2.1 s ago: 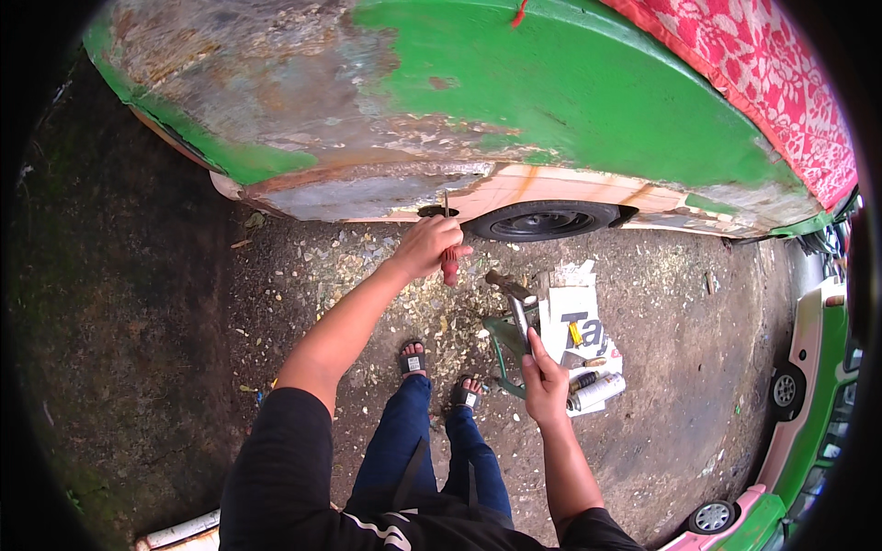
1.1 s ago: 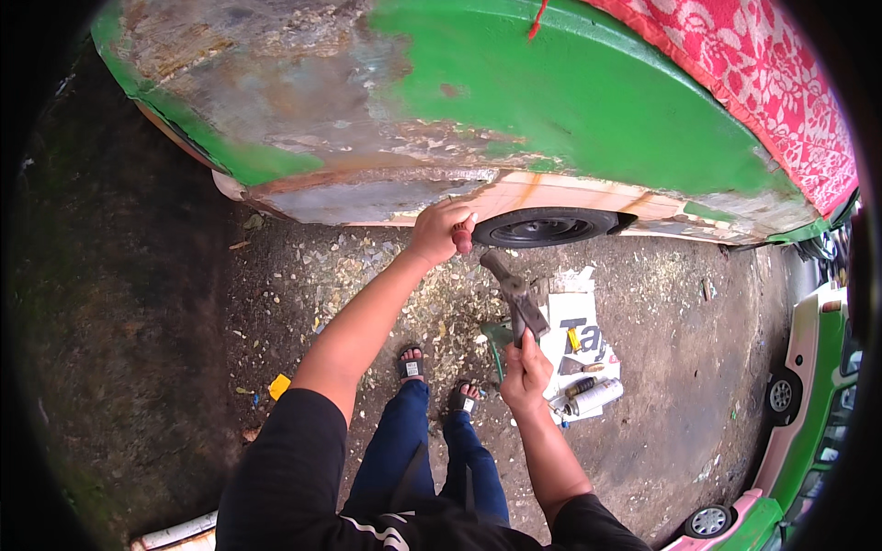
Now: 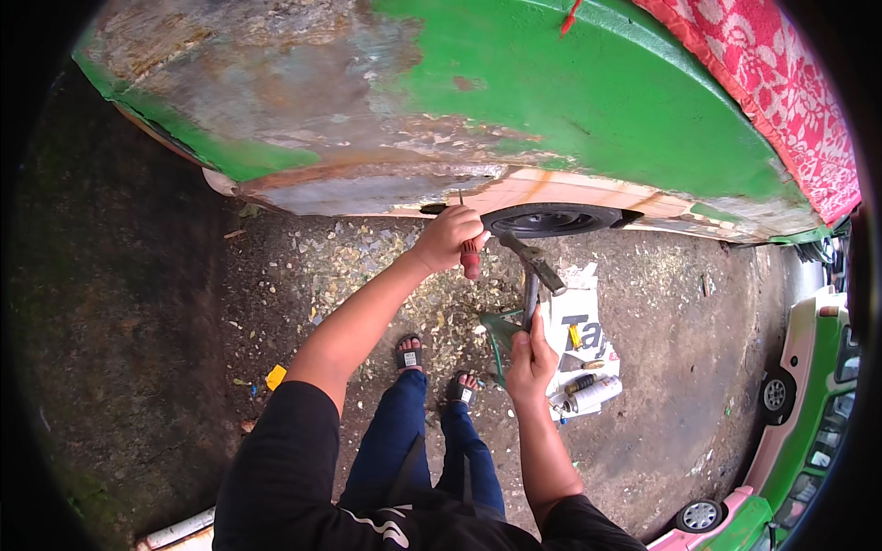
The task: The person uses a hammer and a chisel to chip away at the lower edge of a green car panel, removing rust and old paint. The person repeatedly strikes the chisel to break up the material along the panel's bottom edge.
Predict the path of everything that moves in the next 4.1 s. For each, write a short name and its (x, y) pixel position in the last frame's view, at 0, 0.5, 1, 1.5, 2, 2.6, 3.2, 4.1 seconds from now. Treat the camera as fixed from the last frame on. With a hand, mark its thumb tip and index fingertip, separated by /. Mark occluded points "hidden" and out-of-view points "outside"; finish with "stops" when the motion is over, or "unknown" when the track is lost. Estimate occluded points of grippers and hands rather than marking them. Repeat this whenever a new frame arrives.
red-handled chisel: (469, 248) (470, 248) (481, 238) (484, 220) (460, 214) (472, 251) (466, 252) (476, 238)
metal hammer: (532, 292) (527, 300) (516, 298) (531, 283) (533, 262) (553, 299) (540, 306) (513, 319)
left hand: (488, 239)/(472, 238) (486, 234)/(470, 236) (494, 223)/(479, 227) (494, 204)/(480, 212) (473, 211)/(468, 218) (488, 235)/(474, 237) (484, 236)/(467, 238) (491, 223)/(474, 229)
right hand: (523, 335)/(538, 307) (522, 342)/(535, 316) (513, 344)/(525, 315) (525, 327)/(539, 298) (532, 315)/(542, 287) (539, 340)/(553, 316) (527, 350)/(542, 324) (508, 348)/(516, 323)

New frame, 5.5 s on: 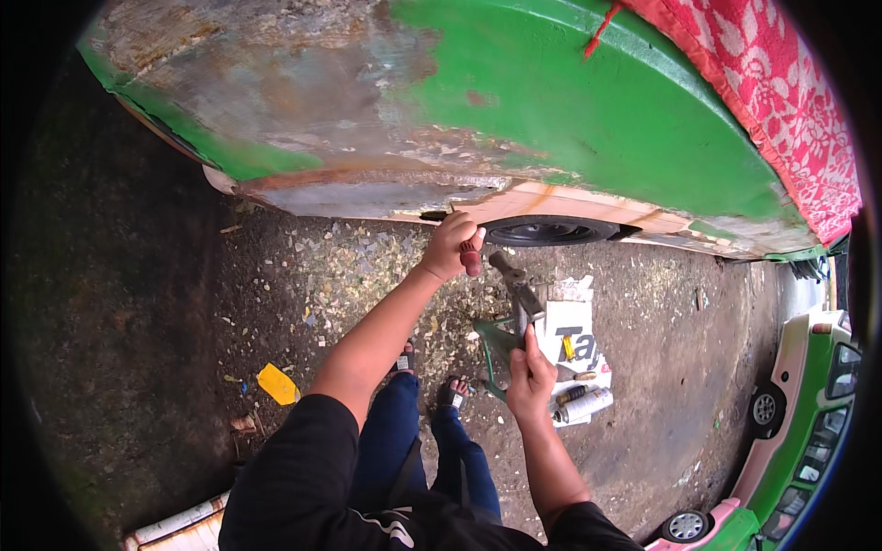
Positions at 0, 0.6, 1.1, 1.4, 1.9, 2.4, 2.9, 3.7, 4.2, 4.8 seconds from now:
red-handled chisel: (467, 251) (462, 258) (467, 253) (467, 249) (465, 253) (469, 246) (458, 272) (369, 342) (344, 348) (325, 299)
metal hammer: (522, 311) (523, 332) (523, 334) (522, 357) (540, 332) (520, 350) (518, 352) (588, 390) (577, 399) (541, 376)
left hand: (484, 232)/(467, 240) (481, 239)/(464, 245) (484, 233)/(471, 237) (486, 228)/(470, 234) (481, 231)/(467, 237) (484, 222)/(469, 230) (470, 255)/(456, 261) (394, 325)/(387, 320) (368, 327)/(374, 330) (350, 285)/(343, 292)
right hand: (516, 352)/(527, 325) (519, 372)/(531, 345) (517, 373)/(529, 348) (515, 362)/(523, 337) (530, 370)/(542, 346) (511, 358)/(518, 331) (517, 387)/(523, 363) (579, 434)/(592, 404) (573, 438)/(585, 407) (535, 416)/(523, 411)

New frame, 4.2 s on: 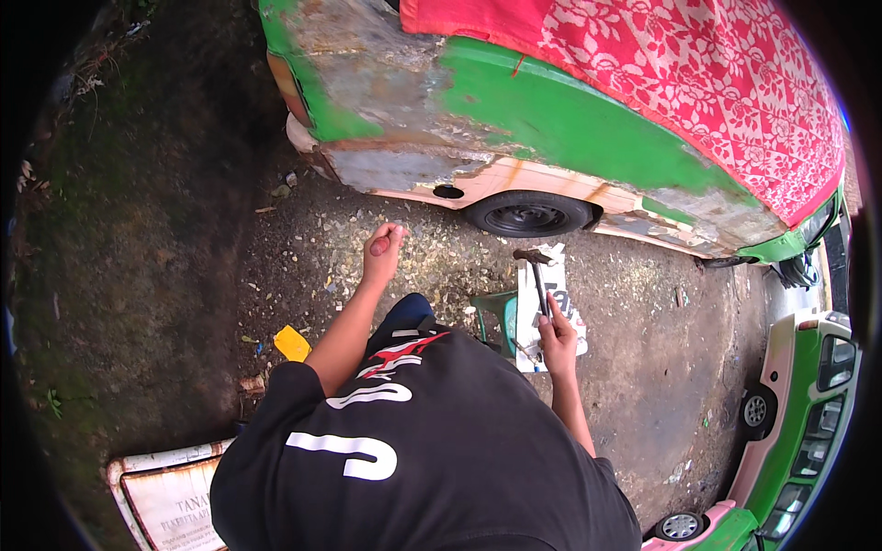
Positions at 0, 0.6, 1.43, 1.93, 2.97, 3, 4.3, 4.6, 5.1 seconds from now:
red-handled chisel: (382, 244) (369, 221) (423, 221) (427, 217) (437, 197) (437, 196) (442, 195) (442, 225) (435, 214)
metal hammer: (540, 288) (511, 260) (498, 274) (492, 266) (459, 220) (459, 216) (469, 214) (487, 235) (483, 242)
left hand: (400, 227)/(403, 235) (388, 212)/(382, 217) (439, 220)/(427, 215) (441, 214)/(428, 213) (444, 187)/(438, 196) (445, 186)/(439, 195) (446, 187)/(441, 194) (449, 213)/(442, 216) (443, 202)/(436, 207)
right hand: (541, 319)/(547, 298) (507, 284)/(500, 288) (499, 289)/(496, 294) (495, 279)/(494, 283) (464, 244)/(465, 222) (466, 243)/(468, 222) (467, 238)/(475, 219) (478, 257)/(488, 243) (476, 263)/(487, 250)

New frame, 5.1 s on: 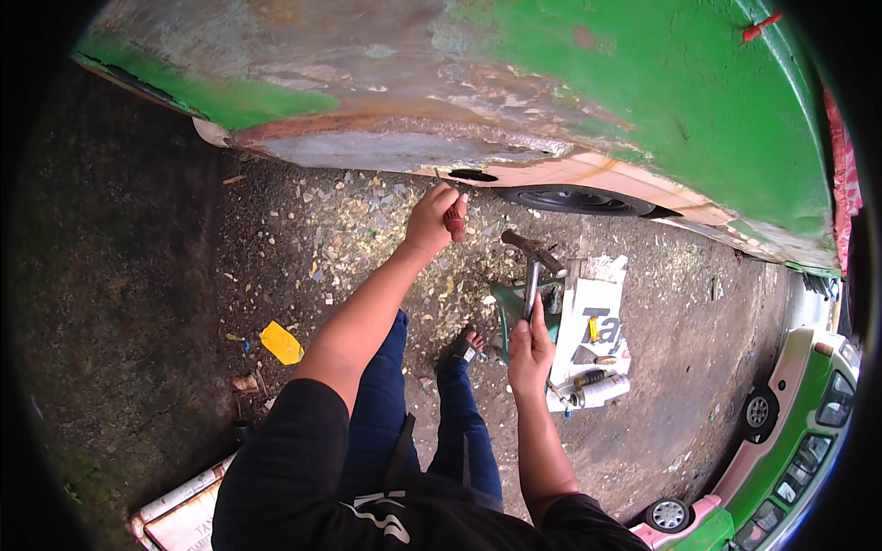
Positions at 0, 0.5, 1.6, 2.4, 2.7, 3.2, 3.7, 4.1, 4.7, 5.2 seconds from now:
red-handled chisel: (453, 219) (469, 208) (474, 178) (486, 184) (470, 171) (446, 230) (425, 227) (412, 224) (387, 199) (421, 176)
metal hammer: (532, 282) (539, 271) (519, 232) (529, 236) (502, 242) (539, 261) (532, 268) (527, 270) (513, 250) (395, 192)
left hand: (467, 200)/(456, 206) (477, 192)/(463, 200) (482, 180)/(477, 181) (480, 182)/(476, 182) (481, 170)/(468, 183) (461, 207)/(453, 210) (443, 198)/(440, 206) (432, 195)/(433, 207) (416, 173)/(418, 194) (445, 164)/(446, 179)
right hand: (519, 322)/(536, 295) (526, 313)/(540, 287) (525, 280)/(536, 252) (521, 277)/(535, 254) (507, 283)/(518, 257) (523, 303)/(538, 275) (519, 310)/(533, 283) (518, 312)/(532, 283) (514, 297)/(521, 264) (465, 222)/(419, 191)

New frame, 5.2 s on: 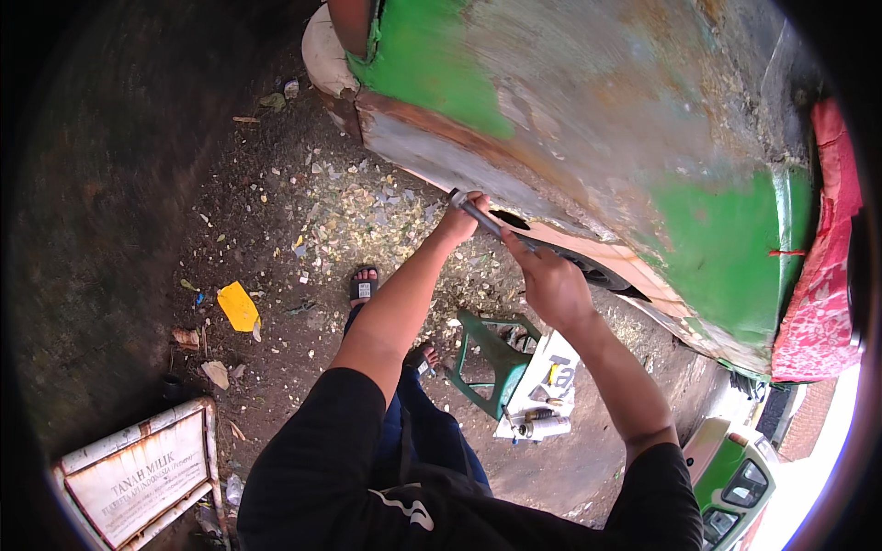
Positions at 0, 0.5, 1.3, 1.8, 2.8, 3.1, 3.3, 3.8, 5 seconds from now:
red-handled chisel: (466, 202) (475, 198) (470, 225) (466, 244) (469, 241) (469, 236) (471, 238) (482, 220) (423, 315)
metal hammer: (485, 223) (521, 206) (497, 232) (564, 276) (498, 306) (498, 308) (496, 289) (504, 259) (560, 405)
left hand: (493, 201)/(487, 214) (489, 194)/(488, 200) (480, 208)/(471, 214) (488, 233)/(477, 239) (487, 228)/(477, 236) (489, 222)/(479, 232) (492, 219)/(483, 228) (496, 210)/(487, 220) (454, 302)/(445, 304)
right hand: (534, 270)/(511, 233) (549, 261)/(534, 223) (534, 262)/(518, 227) (572, 318)/(577, 290) (525, 334)/(520, 311) (523, 332)/(518, 308) (522, 328)/(513, 301) (531, 310)/(525, 276) (553, 427)/(559, 420)

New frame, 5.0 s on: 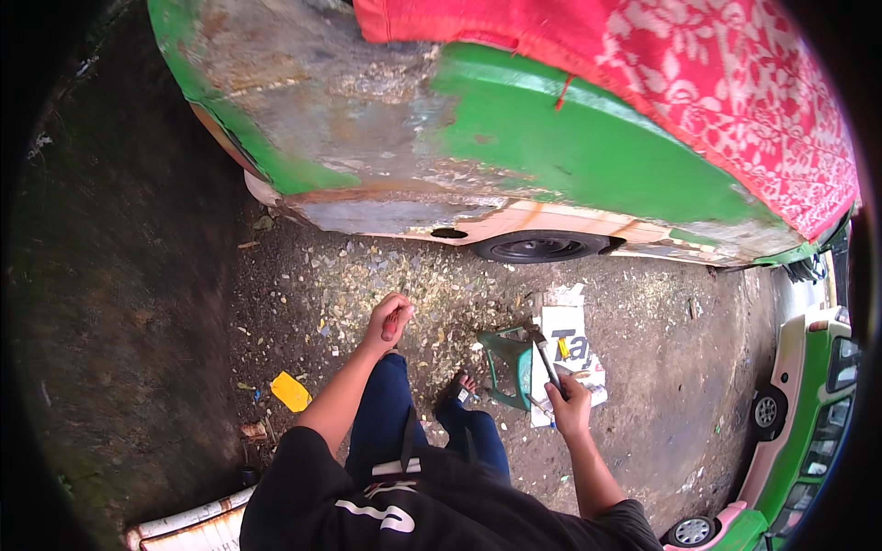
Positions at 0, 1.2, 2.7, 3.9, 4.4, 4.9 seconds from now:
red-handled chisel: (391, 324) (349, 338) (388, 277) (393, 260) stops
metal hammer: (549, 364) (591, 366) (471, 302) (399, 276) (431, 288) (419, 291)
left hand: (411, 307)/(406, 311) (377, 315)/(381, 315) (403, 261)/(399, 265) (407, 243)/(406, 248) stops
right hand: (547, 386)/(556, 379) (577, 393)/(573, 404) (472, 323)/(480, 331) (437, 307)/(418, 282) (449, 315)/(443, 292) (440, 317)/(430, 291)

